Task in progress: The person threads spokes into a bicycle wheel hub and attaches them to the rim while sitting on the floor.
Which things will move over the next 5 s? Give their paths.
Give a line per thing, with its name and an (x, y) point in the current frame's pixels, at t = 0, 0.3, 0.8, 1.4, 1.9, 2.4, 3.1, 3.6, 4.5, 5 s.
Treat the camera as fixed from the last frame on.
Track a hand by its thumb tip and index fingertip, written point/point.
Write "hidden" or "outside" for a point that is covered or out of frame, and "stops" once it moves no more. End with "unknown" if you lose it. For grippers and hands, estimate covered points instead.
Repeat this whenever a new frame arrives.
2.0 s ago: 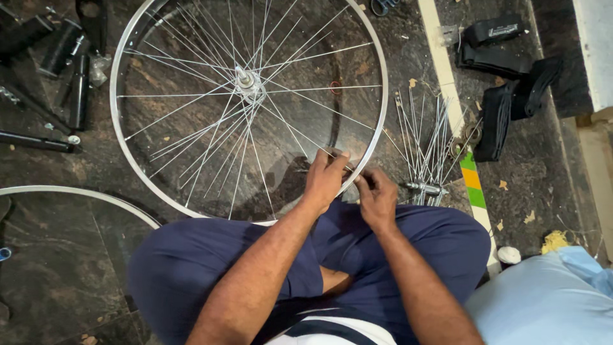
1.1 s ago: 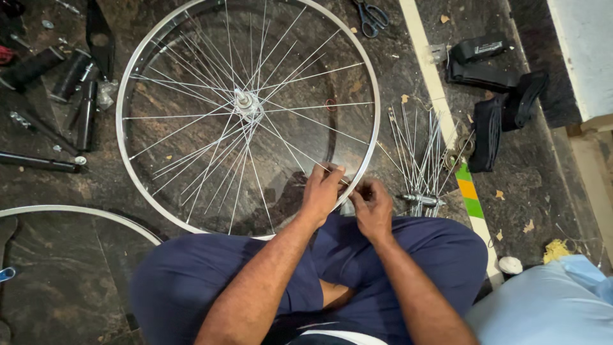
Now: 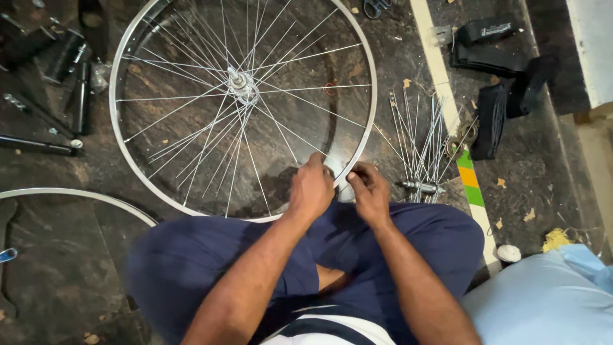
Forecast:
silver spoked bicycle wheel: (242, 86) (245, 90) (265, 96) (251, 95) (237, 81) (235, 80) (234, 75) (247, 87) (245, 83) (239, 78)
left hand: (327, 166)/(321, 156) (305, 180)/(288, 163) (314, 184)/(308, 178) (337, 170)/(332, 162) (336, 159)/(322, 153) (333, 153)/(320, 146) (336, 154)/(326, 137) (338, 158)/(320, 149) (338, 156)/(318, 146) (333, 153)/(316, 144)
right hand: (352, 174)/(353, 166) (347, 175)/(349, 163) (498, 245)/(505, 240) (469, 236)/(467, 233) (373, 186)/(375, 177) (340, 171)/(350, 166) (342, 166)/(346, 159) (339, 159)/(340, 154) (341, 164)/(348, 158) (336, 162)/(341, 157)

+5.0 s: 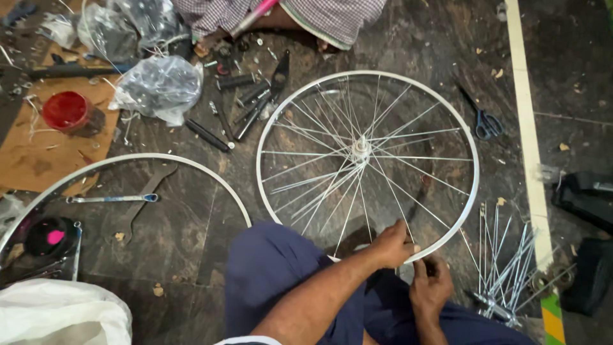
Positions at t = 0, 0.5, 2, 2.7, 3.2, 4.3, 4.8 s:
left hand: (417, 248)/(403, 233) (408, 229)/(409, 221) (414, 260)/(413, 254) (416, 260)/(418, 255) (416, 258)/(418, 253) (418, 258)/(419, 254) (420, 262)/(420, 256)

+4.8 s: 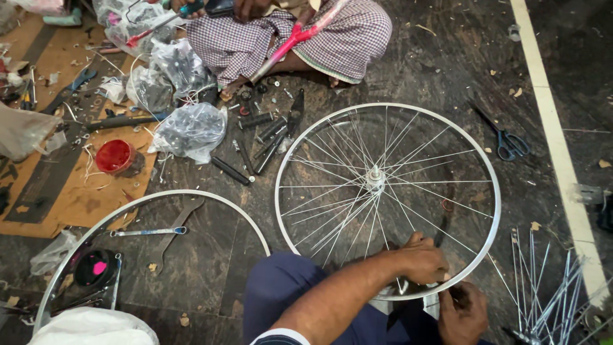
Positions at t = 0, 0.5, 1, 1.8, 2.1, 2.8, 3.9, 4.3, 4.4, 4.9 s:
silver spoked bicycle wheel: (377, 184) (377, 183) (378, 182) (382, 180) (380, 180) (401, 197) (465, 245) (465, 258) (474, 267) (466, 239)
left hand: (444, 281)/(445, 276) (443, 278)/(441, 276) (440, 279)/(440, 274) (467, 250)/(472, 244) (466, 251)/(463, 248) (410, 302)/(419, 288) (568, 150)/(586, 115) (569, 146)/(578, 95) (587, 156)/(604, 111) outside/(593, 111)
right hand: (442, 287)/(454, 282) (441, 288)/(455, 283) (440, 290)/(451, 283) (447, 287)/(449, 282) (435, 285)/(444, 281) (446, 290)/(457, 285) (424, 290)/(411, 276) (493, 267)/(463, 268) (448, 280)/(422, 300) (421, 239)/(421, 236)

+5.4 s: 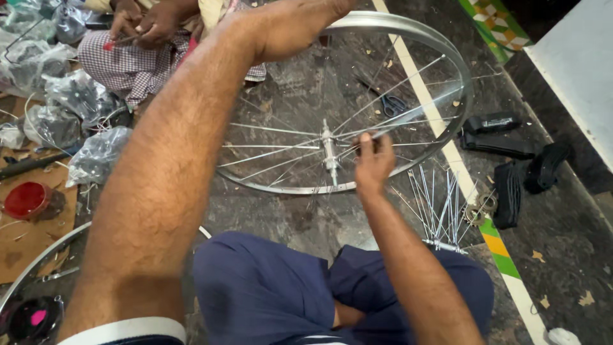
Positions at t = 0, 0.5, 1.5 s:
left hand: outside/(350, 9) (353, 55)/(341, 17) (322, 148)/(315, 132)
right hand: (358, 141)/(357, 139) (343, 175)/(344, 144) (364, 159)/(364, 144)

